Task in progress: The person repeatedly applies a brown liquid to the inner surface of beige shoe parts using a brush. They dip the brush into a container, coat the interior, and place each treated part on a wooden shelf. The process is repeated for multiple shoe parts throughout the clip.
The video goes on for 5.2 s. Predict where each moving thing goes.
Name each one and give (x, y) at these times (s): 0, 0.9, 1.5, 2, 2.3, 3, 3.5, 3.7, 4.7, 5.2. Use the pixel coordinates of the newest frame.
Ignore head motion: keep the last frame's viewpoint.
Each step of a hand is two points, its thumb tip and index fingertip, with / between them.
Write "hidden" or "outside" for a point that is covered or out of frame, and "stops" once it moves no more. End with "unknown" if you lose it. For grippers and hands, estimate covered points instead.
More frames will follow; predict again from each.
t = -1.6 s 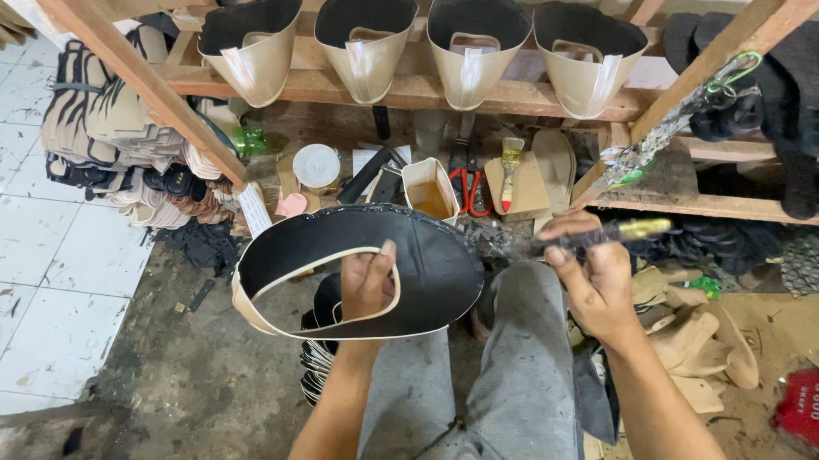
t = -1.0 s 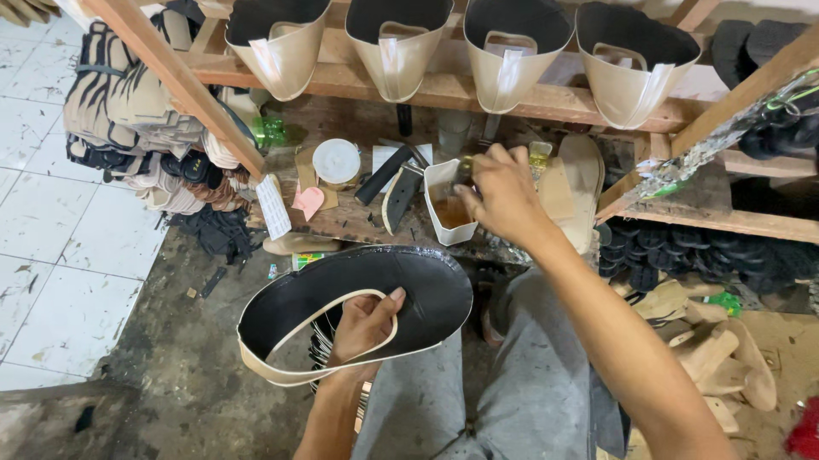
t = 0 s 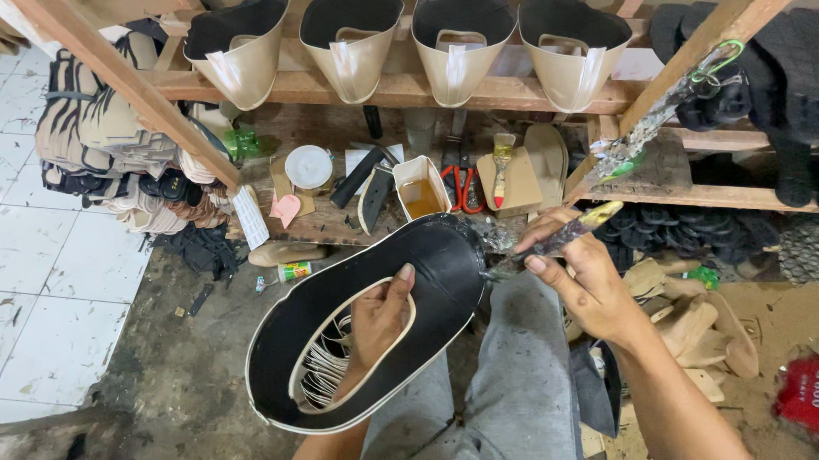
glue brush with yellow-tipped handle: (557, 240) (549, 270) (552, 284) (546, 282) (567, 298) (558, 284) (544, 323) (558, 279) (563, 307) (695, 336)
beige shoe upper with black lining: (369, 319) (420, 319) (422, 303) (432, 299) (407, 282) (445, 278) (445, 257) (441, 264) (425, 249) (544, 236)
left hand: (401, 281)/(414, 284) (412, 264)/(424, 301) (459, 274)/(450, 289) (445, 265)/(439, 281) (458, 281)/(458, 252) (458, 264)/(445, 272) (443, 244)/(423, 205) (459, 254)/(451, 235) (461, 240)/(448, 203) (523, 249)/(518, 204)
right hand: (531, 263)/(525, 252) (518, 286)/(517, 273) (524, 274)/(530, 259) (516, 289)/(515, 273) (530, 289)/(535, 269) (526, 285)/(525, 269) (520, 334)/(516, 323) (528, 293)/(524, 280) (539, 312)/(539, 294) (589, 341)/(728, 314)

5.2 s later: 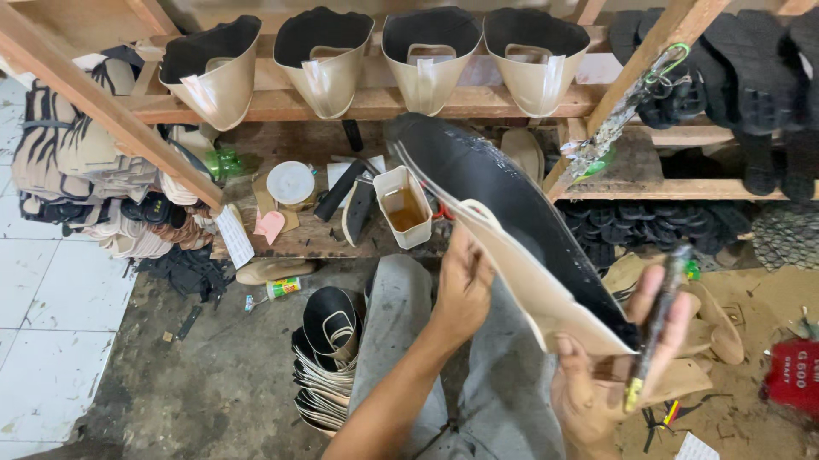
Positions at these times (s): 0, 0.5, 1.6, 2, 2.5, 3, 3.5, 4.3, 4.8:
glue brush with yellow-tipped handle: (658, 322) hidden hidden (659, 261) (544, 232) (430, 191) (399, 179) (488, 236) (485, 235)
beige shoe upper with black lining: (333, 322) (336, 320) (301, 323) (523, 284) (428, 308) (360, 310) (336, 301) (339, 231) (366, 230)
left hand: (497, 250)/(489, 206) (326, 302)/(300, 285) (227, 357)/(243, 346) (358, 302)/(379, 270) (449, 282)/(451, 268) (404, 276)/(404, 286) (387, 280)/(394, 278) (408, 273)/(417, 275) (412, 269)/(411, 281)
right hand: (562, 334)/(686, 299) (798, 143)/outside unknown

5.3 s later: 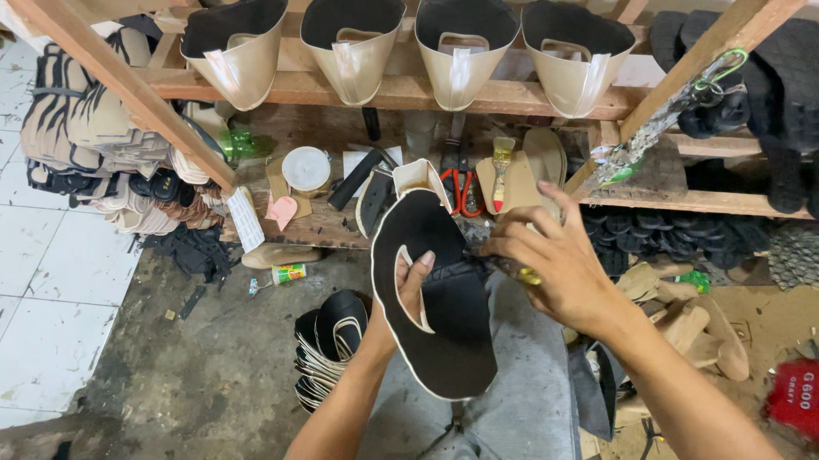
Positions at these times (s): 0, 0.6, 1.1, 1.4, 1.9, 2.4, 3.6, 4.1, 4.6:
glue brush with yellow-tipped handle: (507, 266) (494, 267) (499, 268) (505, 271) (530, 294) (502, 234) (525, 207) (539, 226) (582, 274)
beige shoe upper with black lining: (433, 294) (459, 318) (459, 331) (455, 328) (442, 324) (431, 300) (426, 305) (444, 308) (415, 292)
left hand: (427, 259)/(428, 255) (429, 258)/(432, 240) (440, 255)/(432, 230) (424, 247)/(418, 225) (392, 229)/(383, 212) (447, 278)/(439, 249) (443, 297)/(445, 263) (464, 297)/(461, 259) (439, 283)/(427, 244)
right hand: (520, 274)/(488, 249) (519, 280)/(490, 247) (511, 277)/(486, 251) (509, 280)/(489, 260) (521, 304)/(513, 286) (478, 266)/(490, 216) (494, 223)/(494, 211) (513, 242)/(514, 229) (541, 286)/(542, 274)

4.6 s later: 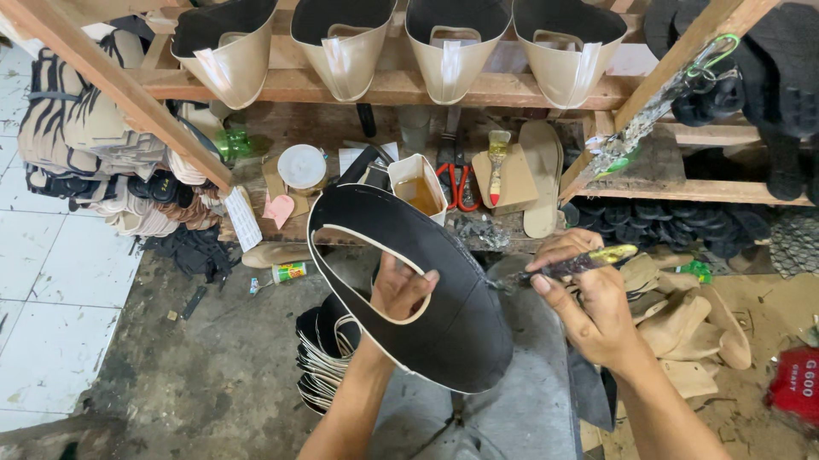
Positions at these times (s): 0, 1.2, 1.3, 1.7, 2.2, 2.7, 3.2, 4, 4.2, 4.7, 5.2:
glue brush with yellow-tipped handle: (573, 264) (408, 177) (424, 162) (527, 205) (546, 225) (577, 243) (553, 234) (468, 173) (415, 180) (479, 161) (581, 238)
beige shoe upper with black lining: (409, 286) (362, 331) (362, 336) (368, 320) (377, 327) (390, 344) (392, 343) (360, 323) (367, 338) (376, 322) (417, 318)
left hand: (433, 277)/(421, 238) (404, 308)/(404, 307) (398, 299)/(401, 307) (410, 286)/(414, 297) (424, 289)/(429, 301) (428, 292)/(429, 310) (432, 299)/(430, 316) (397, 298)/(396, 305) (406, 309)/(398, 319) (415, 288)/(422, 288) (457, 287)/(448, 313)
right hand: (533, 277)/(533, 265) (414, 197)/(423, 188) (420, 189)/(433, 182) (495, 227)/(490, 217) (520, 248)/(514, 236) (535, 254)/(539, 237) (517, 252)/(514, 235) (458, 193)/(459, 183) (414, 197)/(417, 184) (463, 187)/(472, 182) (538, 247)/(538, 233)

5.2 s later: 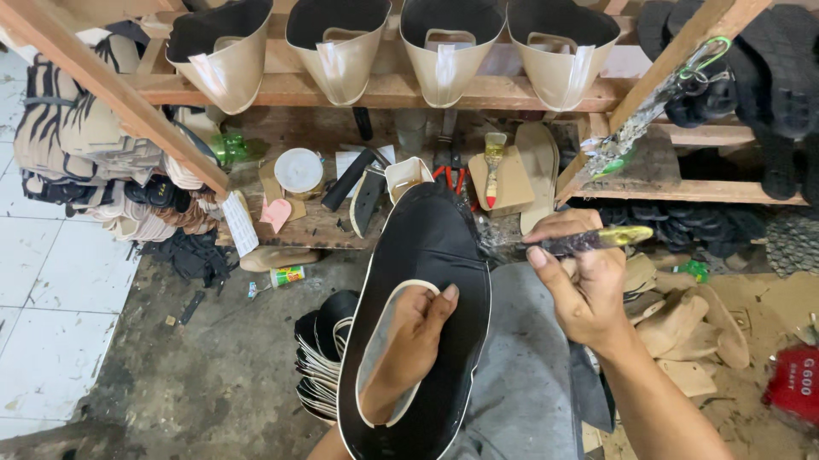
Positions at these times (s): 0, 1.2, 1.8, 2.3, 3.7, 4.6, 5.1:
glue brush with yellow-tipped handle: (576, 241) (575, 264) (577, 287) (556, 313) (657, 216) hidden hidden
beige shoe upper with black lining: (415, 322) (446, 309) (438, 289) (428, 268) (427, 288) hidden hidden
left hand: (454, 290)/(446, 317) (471, 286)/(451, 288) (464, 279)/(449, 272) (455, 262)/(436, 263) (478, 310)/(495, 270) (417, 263)/(401, 225) (349, 326)/(335, 312)
right hand: (533, 250)/(534, 236) (541, 270)/(542, 257) (537, 285)/(541, 273) (528, 312)/(529, 301) (615, 212)/(617, 198) outside outside

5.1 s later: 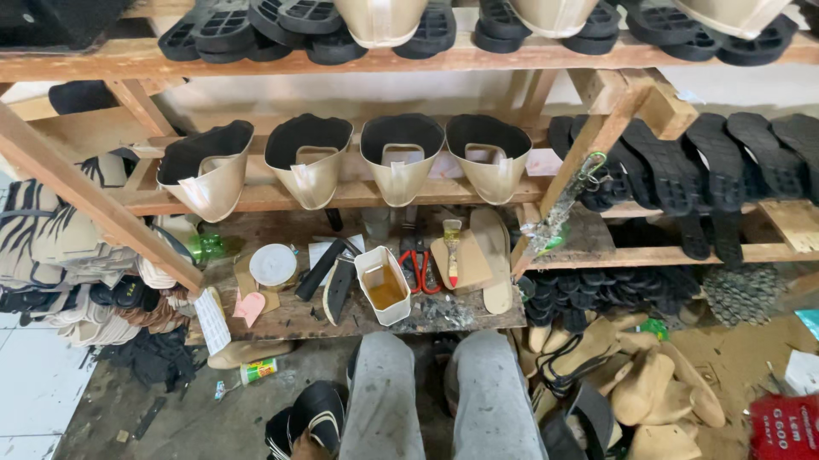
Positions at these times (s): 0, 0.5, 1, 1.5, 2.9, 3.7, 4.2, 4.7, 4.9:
glue brush with yellow-tipped handle: hidden hidden (712, 380) (557, 360) (371, 277) (456, 313) (475, 338) (459, 362) (456, 359)
beige shoe upper with black lining: (317, 414) (310, 400) (287, 426) (424, 432) (325, 398) (313, 346) (353, 360) (395, 399) (400, 419)
left hand: (323, 419)/(308, 405) (326, 419)/(317, 424) (258, 424)/(261, 426) (315, 410)/(335, 412) (379, 385)/(376, 364) (387, 369)/(394, 350) (399, 372)/(401, 360) (393, 357)/(395, 340) (392, 363)/(393, 339)
right hand: (691, 237)/(728, 201) (654, 235)/(672, 199) (676, 334)/(724, 317) (533, 400)/(571, 325) (376, 294)/(378, 281) (432, 324)/(429, 309) (454, 347)/(449, 332) (475, 371)/(443, 346) (473, 366)/(441, 340)

